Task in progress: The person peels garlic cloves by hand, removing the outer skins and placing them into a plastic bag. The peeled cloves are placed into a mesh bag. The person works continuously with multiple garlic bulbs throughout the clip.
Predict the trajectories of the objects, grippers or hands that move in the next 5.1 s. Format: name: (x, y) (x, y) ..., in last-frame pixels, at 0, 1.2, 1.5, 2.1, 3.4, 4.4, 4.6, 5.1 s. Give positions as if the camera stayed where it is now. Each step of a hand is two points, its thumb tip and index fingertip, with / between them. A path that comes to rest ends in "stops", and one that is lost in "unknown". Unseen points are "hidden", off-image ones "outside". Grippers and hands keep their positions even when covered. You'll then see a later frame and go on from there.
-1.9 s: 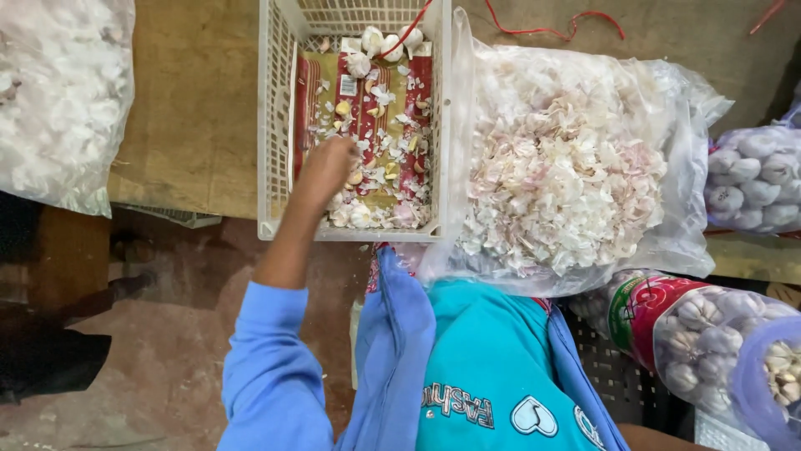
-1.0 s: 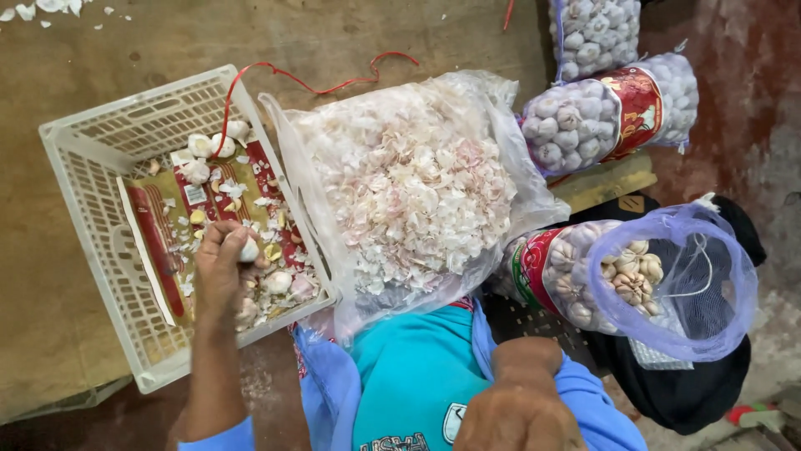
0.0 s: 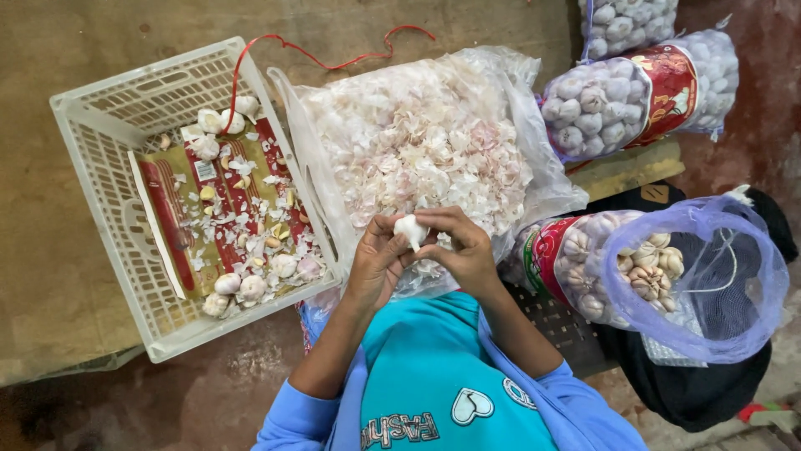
white garlic bulb: (409, 231) (410, 235) (407, 238) hidden (410, 228) (417, 257) (408, 256) (389, 255)
left hand: (405, 235)/(400, 220) (394, 228)/(396, 226) (394, 224)/(404, 222) (413, 231)/(412, 240) (405, 233)/(402, 206) (433, 254)/(429, 237) (425, 248)/(419, 242) (369, 223)/(391, 233)
right hand: (416, 254)/(419, 216) (415, 242)/(415, 230) (403, 249)/(413, 239) (407, 267)/(426, 264) (443, 243)/(437, 237) (412, 282)/(428, 278) (406, 287)/(426, 291) (411, 259)/(411, 276)

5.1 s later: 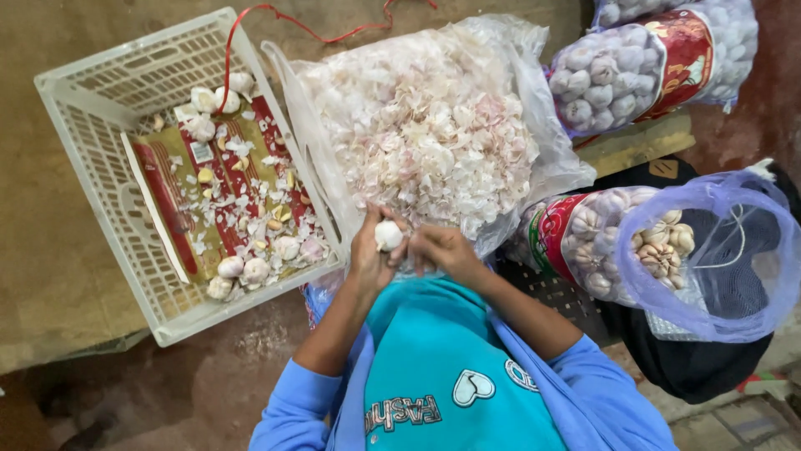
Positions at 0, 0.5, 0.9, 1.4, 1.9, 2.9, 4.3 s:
white garlic bulb: (388, 236) (403, 234) (399, 238) (402, 251) (404, 238) (408, 216) (422, 228)
left hand: (367, 203)/(390, 213) (376, 205)/(398, 215) (369, 210)/(393, 209) (371, 217)/(390, 219) (376, 212)/(398, 219) (392, 211)/(401, 203) (416, 233)/(412, 211)
right hand: (411, 240)/(410, 257) (399, 250)/(402, 215) (393, 246)/(388, 223) (396, 220)/(396, 240) (385, 240)/(386, 217) (416, 223)/(415, 197) (422, 236)/(425, 207)

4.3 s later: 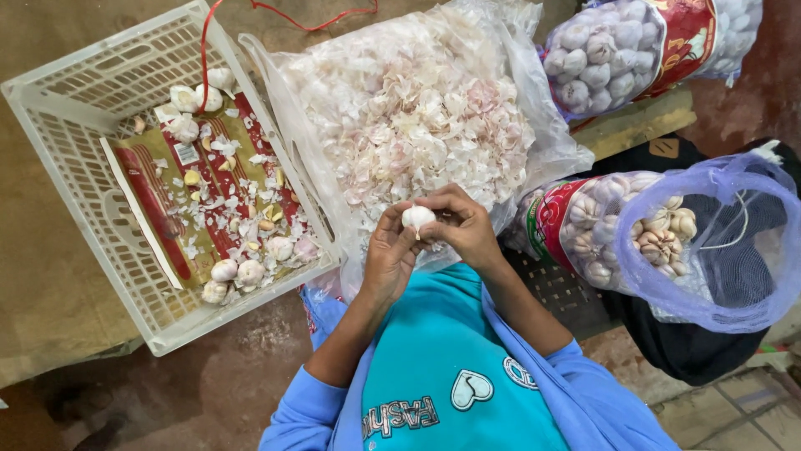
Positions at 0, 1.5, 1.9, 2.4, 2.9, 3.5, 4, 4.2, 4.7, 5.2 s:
white garlic bulb: (418, 220) (417, 212) (413, 218) (405, 217) (402, 210) (406, 216) (410, 219) (412, 227) (409, 228) (418, 232)
left hand: (411, 226)/(407, 203) (424, 230)/(406, 190) (419, 237)/(405, 201) (396, 222)/(400, 195) (401, 225)/(388, 196) (412, 231)/(398, 200) (410, 230)/(399, 203) (406, 238)/(402, 210) (414, 239)/(404, 210) (411, 238)/(411, 211)
right hand: (418, 229)/(420, 199) (430, 219)/(429, 209) (429, 220)/(429, 211) (463, 177)/(458, 167) (504, 144)/(501, 143) (419, 223)/(419, 218) (427, 219)/(426, 220) (460, 185)/(459, 185) (424, 231)/(421, 229) (438, 200)/(439, 200)

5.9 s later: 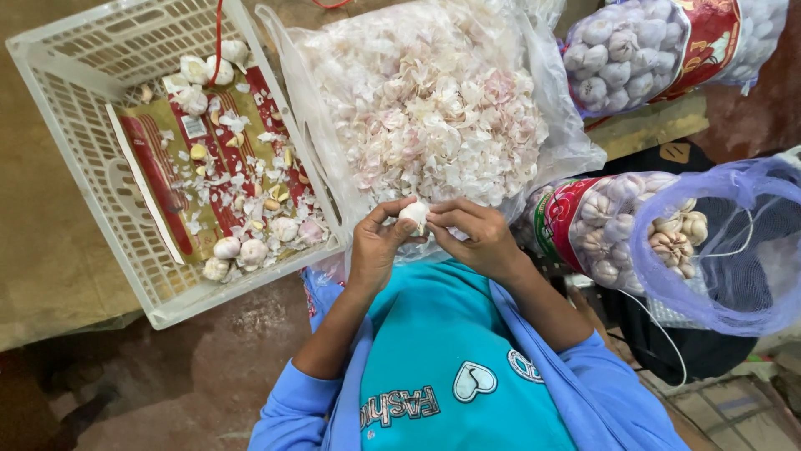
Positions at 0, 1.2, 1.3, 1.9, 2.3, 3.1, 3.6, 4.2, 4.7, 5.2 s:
left hand: (415, 220)/(411, 197) (401, 220)/(407, 201) (397, 218)/(401, 196) (415, 227)/(418, 205) (414, 222)/(425, 198) (417, 221)/(406, 212) (422, 222)/(421, 196) (427, 229)/(412, 200) stops
right hand: (429, 222)/(426, 220) (457, 190)/(452, 188) (430, 224)/(434, 205) (440, 220)/(443, 190) (440, 204)/(438, 195) (430, 223)/(436, 197) (445, 209)/(439, 204) (440, 220)/(440, 210) (448, 219)/(446, 213) (469, 190)/(469, 189)

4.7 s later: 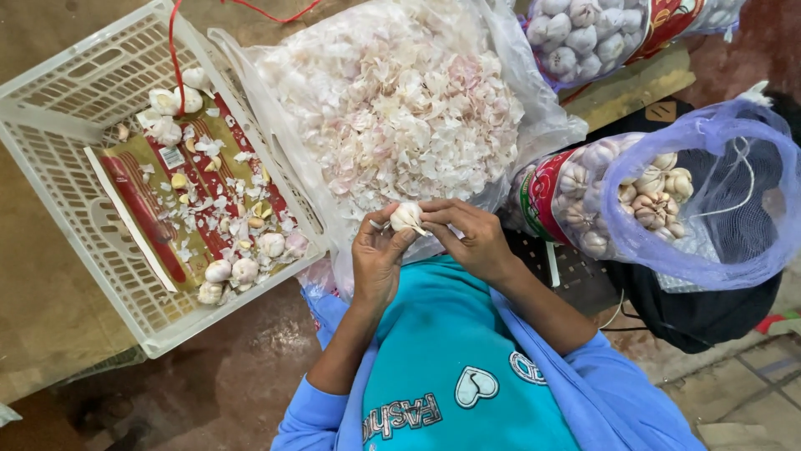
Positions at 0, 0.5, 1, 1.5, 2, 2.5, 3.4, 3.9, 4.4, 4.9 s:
white garlic bulb: (407, 218) (410, 224) (408, 221) (405, 224) (410, 233) (408, 228) (410, 232) (413, 235) (398, 225) (400, 219)
left hand: (411, 233)/(394, 207) (410, 235)/(400, 206) (413, 238)/(394, 211) (414, 238)/(394, 212) (408, 243)/(402, 219) (412, 241)/(401, 215) (410, 245)/(399, 219) (411, 241)/(408, 213) (384, 223)/(389, 210) (400, 227)/(395, 203)
right hand: (423, 222)/(420, 216) (443, 189)/(443, 189) (426, 223)/(420, 222) (420, 229)/(422, 231) (428, 226)/(430, 228) (422, 227)/(423, 221) (425, 220)/(423, 218) (424, 224)/(420, 222) (427, 204)/(431, 184) (410, 224)/(407, 220)

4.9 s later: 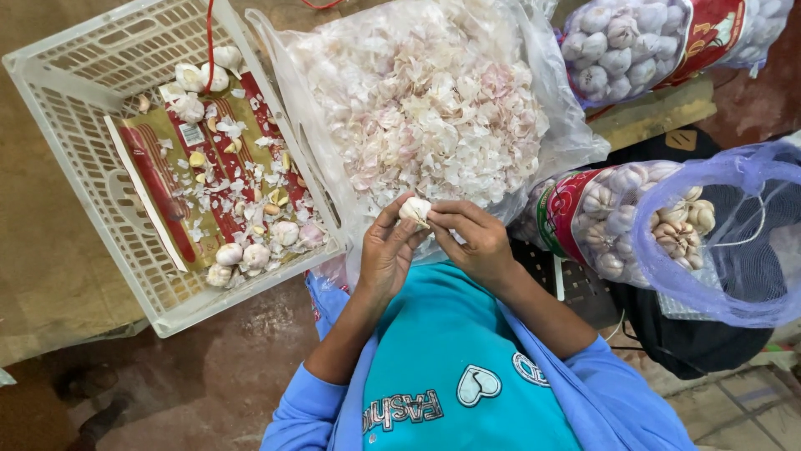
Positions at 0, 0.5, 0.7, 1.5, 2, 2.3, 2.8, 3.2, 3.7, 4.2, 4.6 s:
white garlic bulb: (416, 213) (426, 222) (426, 220) (423, 222) (424, 227) (423, 224) (426, 230) (425, 225) (427, 227) (420, 228) (426, 226)
left hand: (413, 221)/(410, 197) (414, 226)/(419, 204) (420, 230)/(415, 209) (421, 235)/(404, 221) (417, 237)/(410, 212) (417, 235)/(413, 211) (419, 238)/(416, 215) (425, 234)/(416, 207) (422, 235)/(419, 209) (421, 236)/(419, 208) (415, 230)/(418, 208)
right hand: (427, 218)/(424, 214) (440, 212)/(442, 209) (438, 225)/(437, 221) (435, 225)/(434, 223) (461, 183)/(460, 180) (437, 227)/(434, 228) (450, 204)/(451, 203) (440, 231)/(438, 231) (470, 188)/(470, 188) (432, 224)/(433, 222) (450, 198)/(437, 196)

